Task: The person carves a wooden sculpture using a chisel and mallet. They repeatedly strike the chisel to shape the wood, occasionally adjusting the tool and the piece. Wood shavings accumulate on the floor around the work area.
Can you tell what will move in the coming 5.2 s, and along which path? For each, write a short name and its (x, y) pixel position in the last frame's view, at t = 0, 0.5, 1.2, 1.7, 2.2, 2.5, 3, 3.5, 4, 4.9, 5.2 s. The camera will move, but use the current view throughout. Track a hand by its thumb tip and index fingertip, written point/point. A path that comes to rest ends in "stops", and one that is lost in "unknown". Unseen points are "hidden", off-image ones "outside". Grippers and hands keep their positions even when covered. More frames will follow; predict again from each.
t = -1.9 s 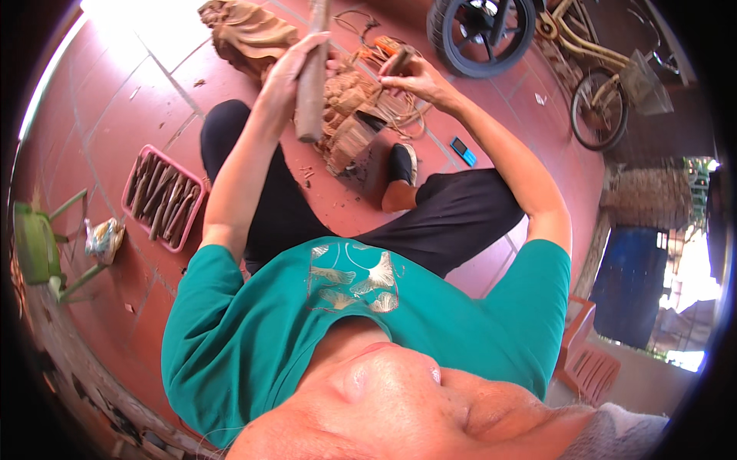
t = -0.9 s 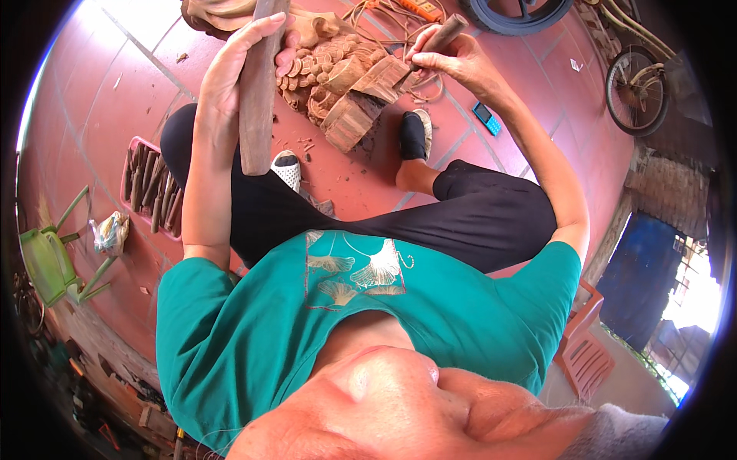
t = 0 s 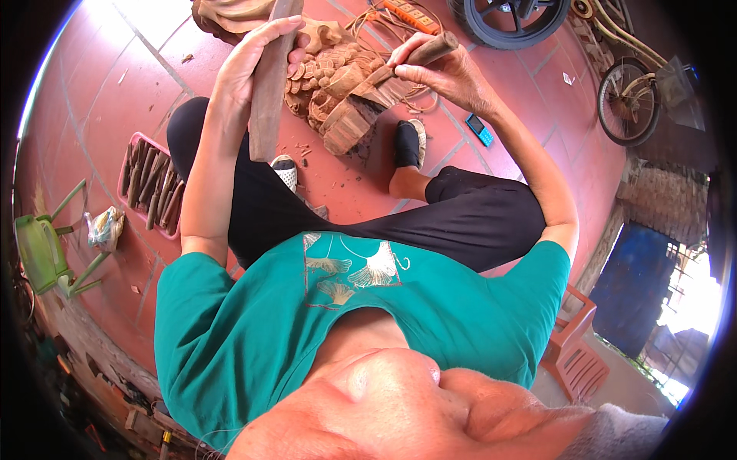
long wooden mallet stick: (271, 76) (276, 68) (269, 61) (269, 75) (271, 74) (267, 74) (273, 77) (275, 79) (277, 80) stops
wood-handled chisel: (417, 59) (431, 43) (407, 41) (405, 57) (424, 36) (497, 57) (500, 141) (496, 139) (483, 135) hidden hidden
blue mobile phone: (479, 130) (479, 130) (479, 130) (479, 130) (479, 130) (479, 130) (479, 130) (478, 127) (464, 117) stops
right hand: (397, 75)/(396, 69) (399, 57)/(399, 55) (387, 62)/(385, 55) (392, 70)/(388, 66) (407, 52)/(409, 48) (486, 65)/(488, 67) (485, 145)/(489, 141) (480, 142)/(487, 141) (471, 139)/(476, 129) (469, 138)/(470, 127) (469, 137)/(470, 126)

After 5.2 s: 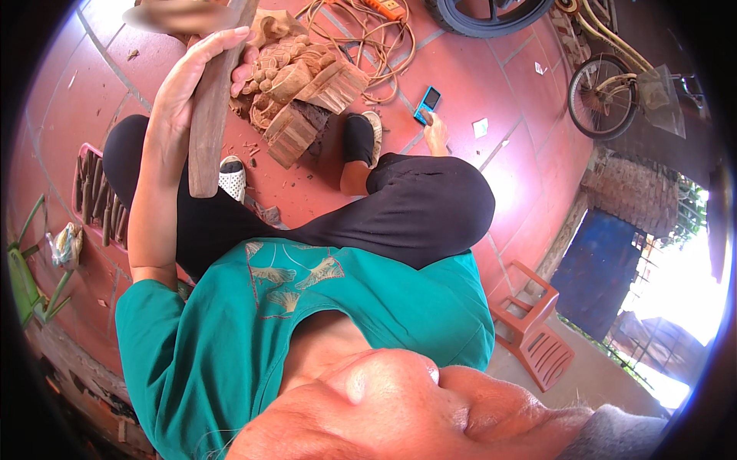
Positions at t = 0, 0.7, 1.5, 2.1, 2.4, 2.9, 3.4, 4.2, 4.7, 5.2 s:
long wooden mallet stick: (210, 97) (204, 98) (204, 81) (217, 78) (210, 80) (207, 86) (201, 77) (211, 57) (159, 67) (157, 81)
wood-handled chisel: hidden (475, 112) (405, 4) (388, 16) (375, 15) (360, 14) (324, 28) (302, 37) (290, 39) (336, 11)
left hand: (242, 31)/(258, 36) (242, 28)/(257, 33) (230, 27)/(240, 34) (244, 27)/(255, 35) (237, 30)/(246, 36) (235, 31)/(239, 33) (237, 48)/(232, 36) (245, 79)/(212, 36) (207, 99)/(175, 49) (218, 46)/(209, 13)
right hand: (428, 125)/(429, 113) (462, 107)/(465, 103) outside outside outside (356, 5)/(341, 4) (312, 40)/(303, 27) (291, 56)/(285, 44) (281, 63)/(275, 46) (312, 24)/(310, 16)

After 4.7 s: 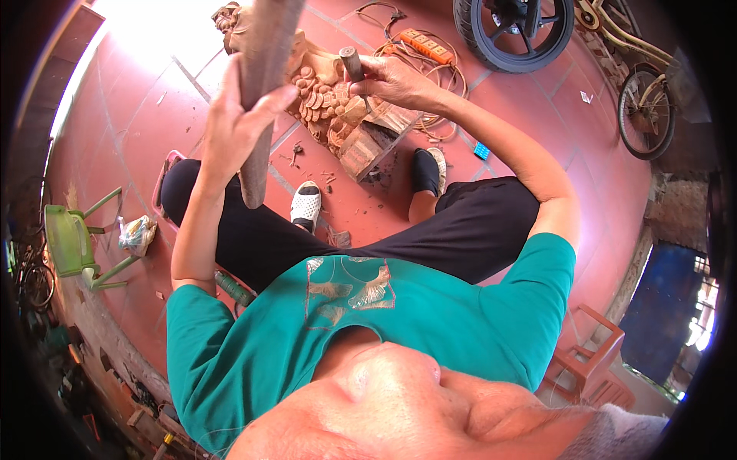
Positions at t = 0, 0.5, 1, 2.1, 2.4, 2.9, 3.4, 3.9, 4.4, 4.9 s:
long wooden mallet stick: (263, 75) (263, 79) (276, 76) (274, 87) (277, 84) (274, 85) (271, 89) (276, 83) (270, 77) (262, 82)
wood-handled chisel: (356, 74) (388, 52) (377, 66) (395, 52) (384, 58) (374, 60) (375, 54) (380, 50) (356, 52) (349, 61)
left hand: (297, 98)/(273, 67) (306, 59)/(297, 44) (319, 56)/(309, 37) (317, 74)/(308, 56) (321, 60)/(313, 38) (318, 61)/(308, 45) (320, 64)/(310, 52) (324, 55)/(310, 49) (312, 45)/(304, 41) (305, 53)/(297, 42)
right hand: (350, 91)/(345, 79) (371, 62)/(370, 57) (365, 77)/(361, 72) (384, 54)/(381, 53) (373, 63)/(369, 61) (365, 69)/(363, 66) (365, 59)/(365, 59) (368, 52)/(367, 47) (345, 56)/(347, 54) (339, 65)/(342, 63)

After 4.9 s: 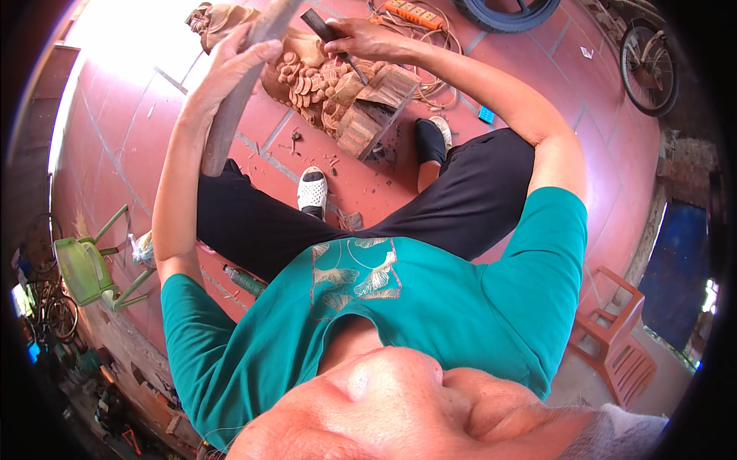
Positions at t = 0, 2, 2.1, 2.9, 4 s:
long wooden mallet stick: (240, 78) (250, 82) (250, 82) (243, 76) (256, 77)
wood-handled chisel: (330, 40) (343, 33) (345, 34) (366, 17) (349, 30)
left hand: (278, 40)/(270, 31) (295, 50)/(286, 27) (292, 48)/(283, 28) (282, 35)/(274, 22) (294, 48)/(281, 20)
right hand: (321, 46)/(324, 43) (333, 44)/(331, 43) (334, 43)/(333, 42) (354, 22)/(354, 21) (340, 41)/(342, 38)

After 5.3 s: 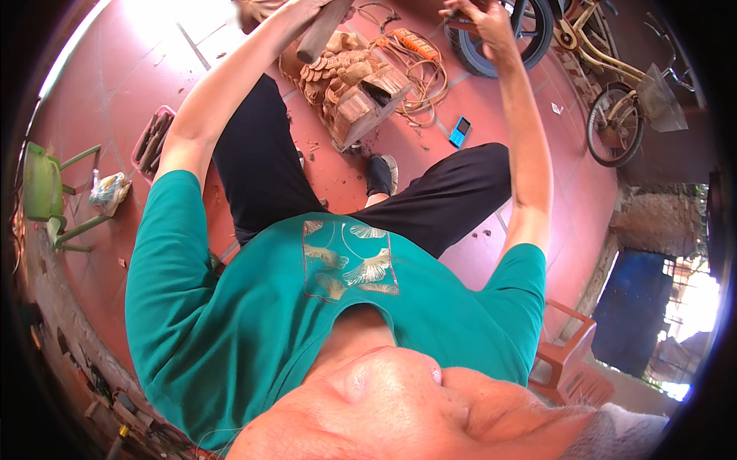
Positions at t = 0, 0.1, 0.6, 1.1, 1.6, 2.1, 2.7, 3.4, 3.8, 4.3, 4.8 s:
long wooden mallet stick: (327, 23) (312, 22) (241, 43) (259, 57) (240, 60) (293, 11) (302, 21) (292, 25) (305, 55) (304, 50) (299, 36)
wood-handled chisel: (458, 24) (422, 5) (385, 26) (409, 48) (373, 63) (313, 81) (350, 73) (358, 69) (349, 78) stops
left hand: outside outside outside (305, 19)/(300, 4) (289, 38)/(291, 13) (279, 40)/(279, 16) (321, 37)/outside (309, 31)/(303, 3) (307, 68)/(309, 38) (309, 61)/(307, 37) (310, 45)/(315, 19)
right hand: outside outside (376, 7)/(380, 6) (385, 44)/(387, 37) (349, 77)/(362, 65) (315, 95)/(326, 82) (336, 84)/(342, 79) (345, 78)/(349, 72) (340, 86)/(341, 79) stops

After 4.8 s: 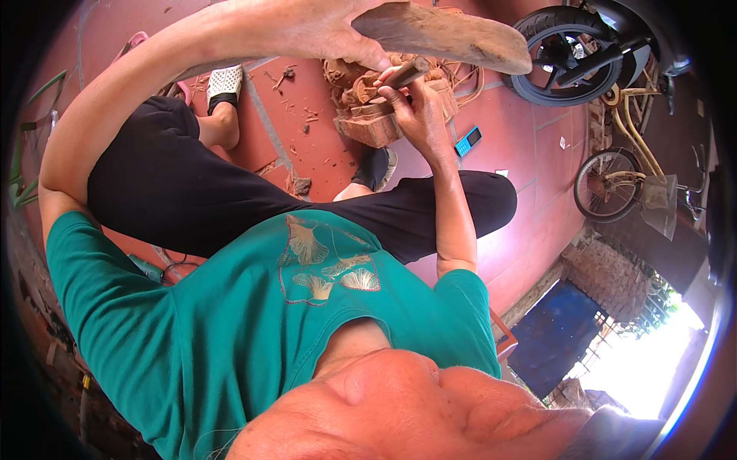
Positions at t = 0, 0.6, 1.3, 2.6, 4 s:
long wooden mallet stick: (368, 25) (373, 16) (351, 3) (425, 8) (459, 24)
wood-handled chisel: (398, 79) (398, 76) (406, 79) (488, 77) (487, 72)
left hand: (383, 59)/(402, 3) (382, 54)/outside (369, 40)/outside (419, 53)/outside (450, 66)/outside
right hand: (381, 90)/(384, 80) (381, 86)/(383, 76) (387, 86)/(387, 77) (472, 78)/(481, 74) (465, 77)/(475, 69)

